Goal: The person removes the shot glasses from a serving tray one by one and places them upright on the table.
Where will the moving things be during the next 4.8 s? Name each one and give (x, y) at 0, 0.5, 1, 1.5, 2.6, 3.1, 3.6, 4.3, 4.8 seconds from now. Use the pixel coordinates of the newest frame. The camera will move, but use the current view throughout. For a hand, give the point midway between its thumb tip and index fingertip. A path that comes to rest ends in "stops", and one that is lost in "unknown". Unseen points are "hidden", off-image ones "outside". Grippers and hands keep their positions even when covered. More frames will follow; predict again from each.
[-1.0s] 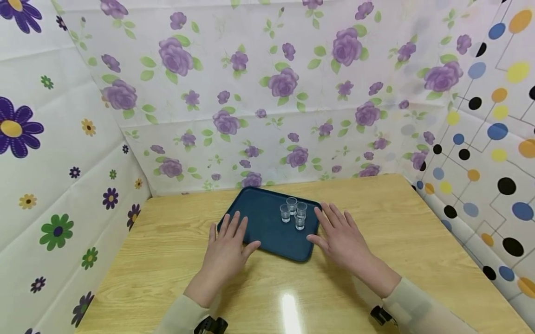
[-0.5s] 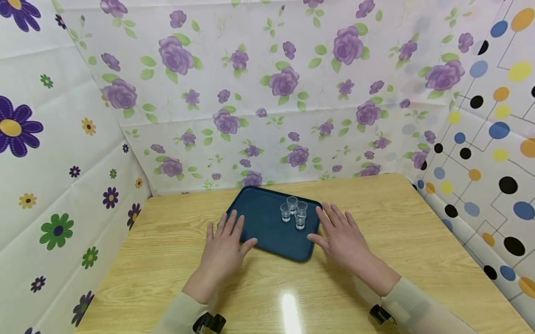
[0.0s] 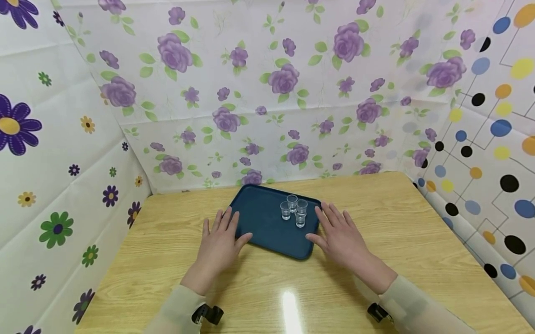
right hand: (309, 220) (310, 222) (307, 223) (306, 226) (306, 231) (307, 229) (308, 227) (309, 224) (310, 223)

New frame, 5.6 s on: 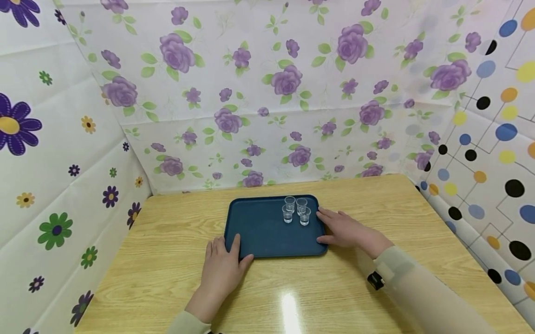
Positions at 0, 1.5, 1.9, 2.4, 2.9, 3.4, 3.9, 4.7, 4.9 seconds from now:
clear shot glass: (304, 216) (304, 216) (304, 216) (304, 216) (305, 219) (305, 217) (307, 219) (328, 207) (335, 205)
right hand: (312, 224) (311, 215) (308, 213) (305, 213) (304, 213) (302, 213) (303, 214) (323, 203) (330, 200)

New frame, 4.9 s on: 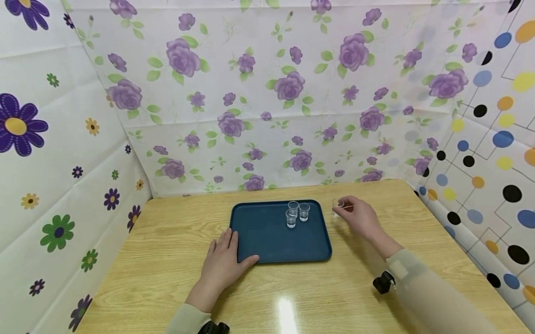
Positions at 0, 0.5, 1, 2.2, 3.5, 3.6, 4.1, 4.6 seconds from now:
right hand: (331, 204) (340, 203) (342, 205) (326, 196) (300, 207) stops

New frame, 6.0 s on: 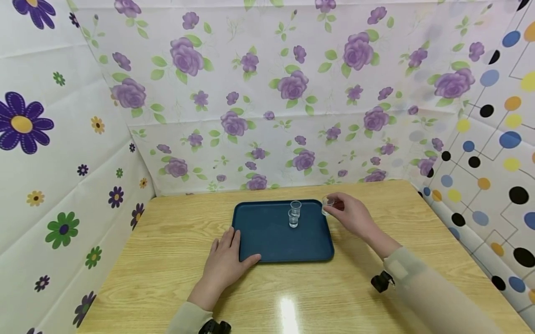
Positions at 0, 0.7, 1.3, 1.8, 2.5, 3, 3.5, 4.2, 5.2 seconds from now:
clear shot glass: (328, 205) (357, 207) (370, 206) (366, 207) (363, 209) stops
right hand: (320, 202) (348, 203) (361, 200) (359, 202) (357, 203) (355, 196) (335, 194) (310, 197) (297, 200)

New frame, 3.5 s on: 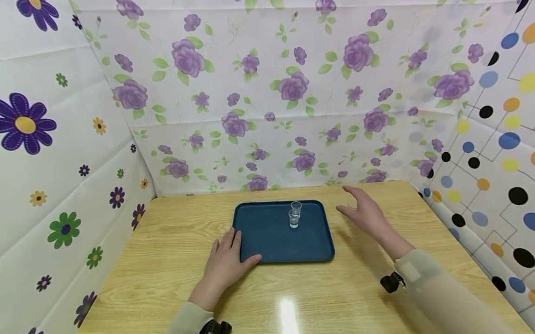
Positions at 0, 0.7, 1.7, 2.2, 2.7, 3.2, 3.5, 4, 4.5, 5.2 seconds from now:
clear shot glass: (296, 208) (296, 208) (296, 208) (296, 208) (296, 208) (296, 208) (297, 208) (306, 209) (315, 212) (335, 219)
right hand: (335, 195) (310, 197) (297, 200) (294, 202) (292, 203) (291, 206) (293, 204) (301, 204) (310, 207) (329, 215)

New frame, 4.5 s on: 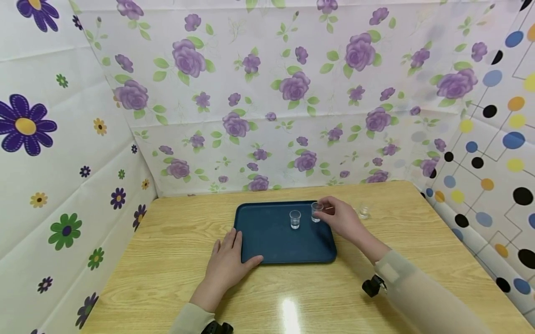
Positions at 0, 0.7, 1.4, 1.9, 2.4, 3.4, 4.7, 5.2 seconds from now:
clear shot glass: (317, 212) (337, 220) (354, 227) (358, 227) stops
right hand: (312, 207) (330, 215) (347, 221) (352, 220) (353, 220) (353, 208) (302, 209) (294, 211)

